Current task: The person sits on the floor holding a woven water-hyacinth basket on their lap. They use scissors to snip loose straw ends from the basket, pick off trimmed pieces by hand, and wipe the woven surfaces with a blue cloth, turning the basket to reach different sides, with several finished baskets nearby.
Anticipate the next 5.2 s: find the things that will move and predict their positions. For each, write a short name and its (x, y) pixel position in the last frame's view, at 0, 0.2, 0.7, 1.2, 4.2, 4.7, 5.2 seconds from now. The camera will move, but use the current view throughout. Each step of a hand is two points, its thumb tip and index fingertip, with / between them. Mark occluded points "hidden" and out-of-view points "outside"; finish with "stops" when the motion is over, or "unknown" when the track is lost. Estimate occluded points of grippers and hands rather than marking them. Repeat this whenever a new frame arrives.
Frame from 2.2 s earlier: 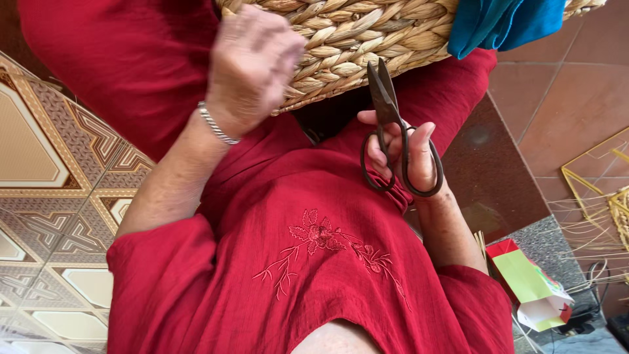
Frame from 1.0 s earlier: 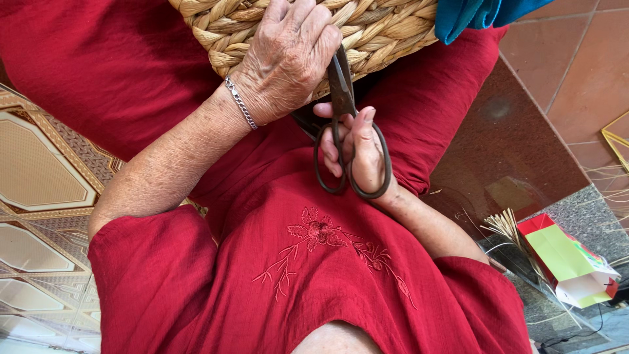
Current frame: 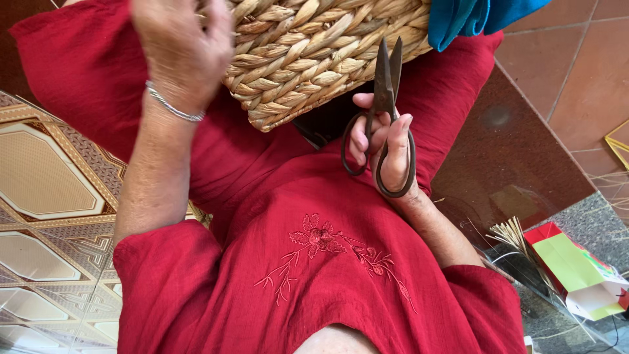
woven water-hyacinth basket: (319, 49) (322, 48) (341, 32) (375, 13) (368, 15) outside outside
dark metal scissors: (383, 116) (370, 118) (503, 121) (505, 138) (575, 168) stops
blue cloth: (479, 18) (479, 18) (479, 18) (507, 13) hidden outside (340, 167)
right hand: (411, 118)/(358, 98) (392, 112)/(346, 104) (507, 126)/(472, 94) (495, 119)/(510, 116) unknown

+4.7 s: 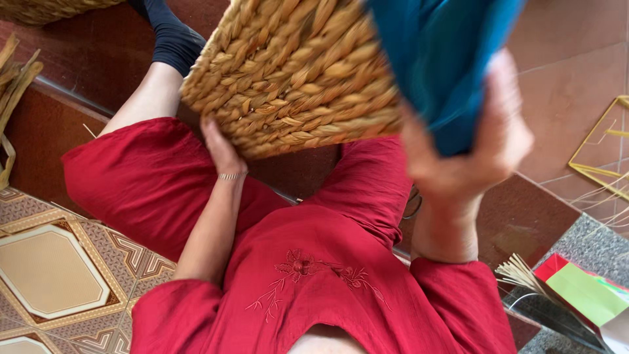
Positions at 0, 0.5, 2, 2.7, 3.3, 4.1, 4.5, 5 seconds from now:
woven water-hyacinth basket: (310, 74) (270, 108) (268, 116) (262, 109) (272, 93) (275, 96) (267, 106) (224, 93)
blue cloth: (444, 69) (215, 223) hidden (274, 53) outside outside (352, 8) (238, 58)
left hand: (203, 117)/(198, 104) (126, 123)/(149, 86) (153, 101)/(174, 131) (94, 95)/(189, 64) (176, 112)/(174, 110) (199, 124)/(189, 90) (207, 167)/(195, 161) (171, 128)/(157, 131)
right hand: (393, 113)/(448, 70) (259, 226)/(235, 209) unknown

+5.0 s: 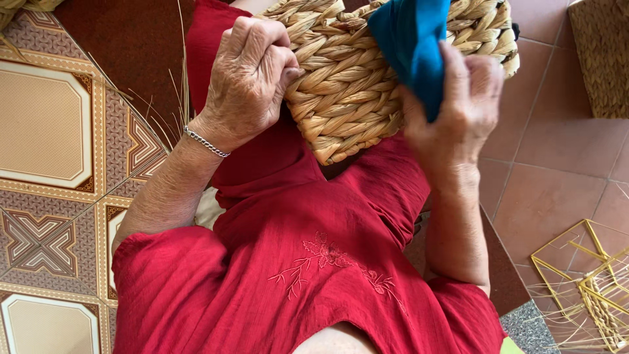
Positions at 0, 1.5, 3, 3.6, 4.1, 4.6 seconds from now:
woven water-hyacinth basket: (369, 69) (313, 70) (381, 47) (383, 41) (380, 43) (377, 56)
dark metal scissors: (420, 222) (396, 224) (367, 96) (359, 93) (353, 95) (525, 182)
blue cloth: (413, 47) (447, 29) stops
left hand: (295, 72)/(288, 67) (219, 57)/(214, 51) (289, 58)/(290, 40) (289, 46)/(292, 31) (273, 35)/(273, 35) (267, 37)/(244, 17)
right hand: (416, 89)/(455, 47) (389, 227)/(392, 237) (358, 128)/(365, 68) (350, 122)/(353, 66) (346, 127)/(351, 68) (515, 178)/(528, 169)

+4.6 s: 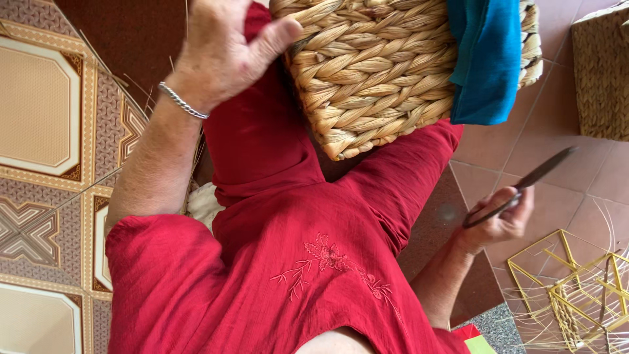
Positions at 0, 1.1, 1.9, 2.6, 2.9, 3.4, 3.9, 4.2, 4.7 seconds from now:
woven water-hyacinth basket: (393, 64) (359, 81) (377, 96) (371, 98) (376, 104) (385, 121) (387, 97) (373, 100) (352, 108)
dark metal scissors: (513, 193) hidden (413, 238) stops
blue cloth: (486, 59) (486, 59) (506, 55) (474, 71) (509, 104) (535, 147) (422, 164) (429, 129) (482, 121)
left hand: (285, 34)/(262, 10) outside/(285, 6) (328, 10)/(307, 30) (323, 23)/(316, 33) (299, 23)/(287, 35) (280, 56)/(279, 56) (244, 32)/(252, 22) (219, 31)/(250, 20) (228, 27)/(252, 21)
right hand: (505, 189)/(517, 180) (455, 113)/(520, 85) (506, 35)/(532, 26) (468, 94)/(503, 62) (500, 85)/(507, 75) (520, 157)/(528, 133) (370, 180)/(403, 159) (403, 148)/(431, 132) (473, 123)/(501, 108)

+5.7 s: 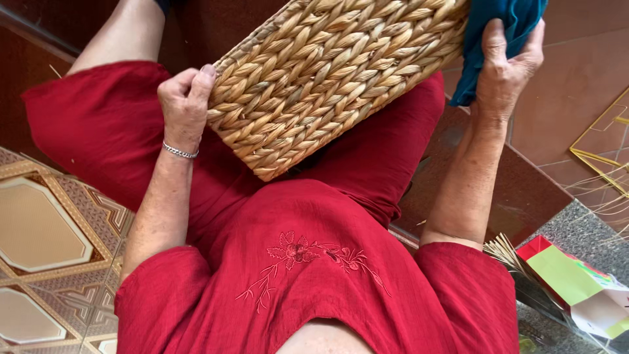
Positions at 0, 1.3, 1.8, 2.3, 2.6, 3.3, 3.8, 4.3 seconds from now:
woven water-hyacinth basket: (334, 74) (333, 83) (335, 71) (300, 83) (316, 76) (306, 82) (306, 79) (308, 76)
dark metal scissors: (410, 173) (410, 173) (410, 173) (410, 173) (410, 173) (398, 181) (395, 183) (429, 175)
blue cloth: (496, 37) hidden (238, 135) (231, 131) (227, 129) (262, 157) stops
left hand: (206, 64)/(205, 90) (223, 73)/(232, 105) (183, 54)/(239, 78) (187, 56)/(227, 79) (199, 58)/(213, 68) (325, 51)/(323, 46) (323, 44)/(320, 45) (326, 45)/(320, 47)

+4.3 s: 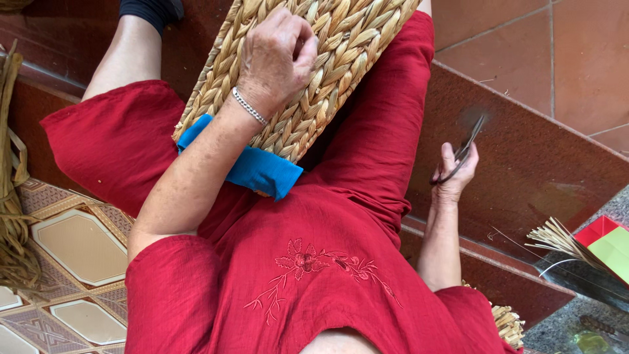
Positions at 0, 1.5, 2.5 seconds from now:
dark metal scissors: (460, 154) (347, 99) (451, 151)
left hand: (311, 37)/(304, 41) (305, 39)/(300, 43) (174, 93)/(171, 85)
right hand: (448, 140)/(465, 135) (359, 84)/(319, 98) (437, 143)/(465, 133)

